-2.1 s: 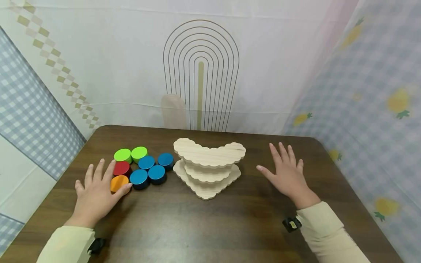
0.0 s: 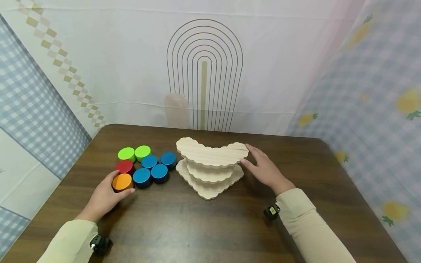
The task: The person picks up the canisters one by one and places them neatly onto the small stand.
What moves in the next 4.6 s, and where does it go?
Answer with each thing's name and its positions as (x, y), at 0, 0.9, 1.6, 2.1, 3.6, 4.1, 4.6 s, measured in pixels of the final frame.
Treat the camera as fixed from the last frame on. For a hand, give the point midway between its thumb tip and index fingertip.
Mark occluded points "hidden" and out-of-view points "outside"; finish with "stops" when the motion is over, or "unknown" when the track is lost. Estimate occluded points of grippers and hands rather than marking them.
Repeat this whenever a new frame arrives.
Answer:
orange round canister: (122, 183) (123, 183) (122, 179) (123, 169) (190, 144) (213, 140) (226, 141)
left hand: (128, 179) (125, 184) (125, 180) (127, 169) (193, 145) (216, 141) (228, 141)

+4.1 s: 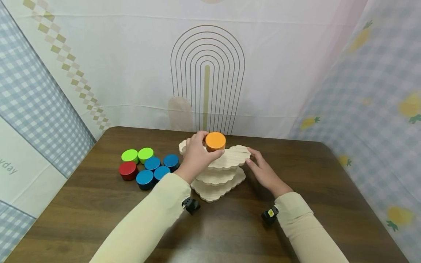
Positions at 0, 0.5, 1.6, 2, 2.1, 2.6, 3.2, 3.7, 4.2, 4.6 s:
orange round canister: (216, 142) (228, 144) (240, 147) stops
left hand: (218, 143) (230, 143) (242, 149) (243, 149) (243, 149) (242, 148) (234, 142) (218, 141) (189, 141) (161, 140)

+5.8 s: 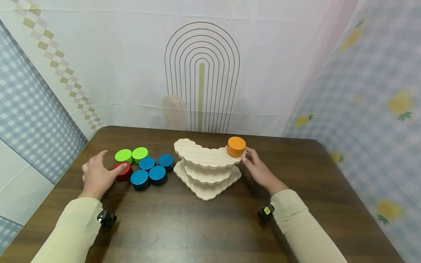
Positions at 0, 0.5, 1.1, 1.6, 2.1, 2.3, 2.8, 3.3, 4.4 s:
red round canister: (122, 171) (122, 171) (121, 170) (120, 170) (119, 161) (123, 158) (140, 151) (161, 148) (200, 147)
left hand: (119, 157) (121, 165) (124, 169) (123, 171) (121, 162) (125, 159) (142, 153) (163, 149) (201, 149)

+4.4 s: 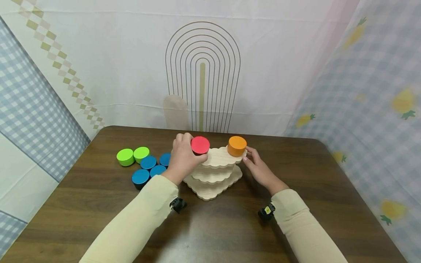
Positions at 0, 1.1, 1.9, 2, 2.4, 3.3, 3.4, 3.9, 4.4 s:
red round canister: (201, 146) (222, 149) stops
left hand: (202, 148) (223, 153) (224, 153) (224, 153) (223, 151) (183, 140) (176, 141) (155, 149) (147, 157)

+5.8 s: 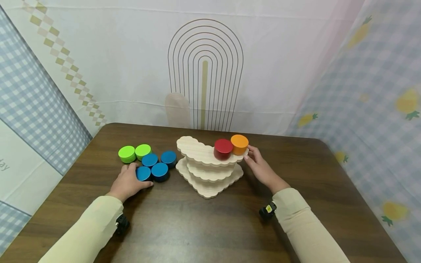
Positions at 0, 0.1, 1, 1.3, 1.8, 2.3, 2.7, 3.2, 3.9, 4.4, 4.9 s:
blue round canister: (143, 175) (143, 175) (143, 167) (149, 161) (165, 155) (179, 151) (188, 150) (198, 147) (205, 147) stops
left hand: (147, 173) (146, 174) (145, 167) (151, 161) (168, 156) (182, 153) (191, 152) (200, 148) (205, 149) (205, 149) (199, 148)

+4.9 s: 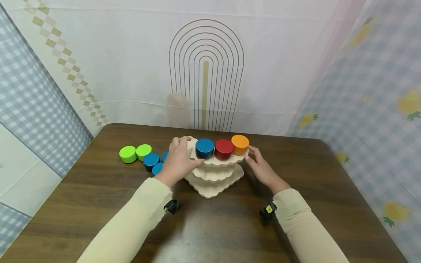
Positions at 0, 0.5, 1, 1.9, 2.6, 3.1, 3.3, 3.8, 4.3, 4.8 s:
left hand: (199, 148) (180, 144) (159, 141) (131, 147) (130, 152) (130, 154) (131, 155) (131, 156) (129, 155) (127, 148)

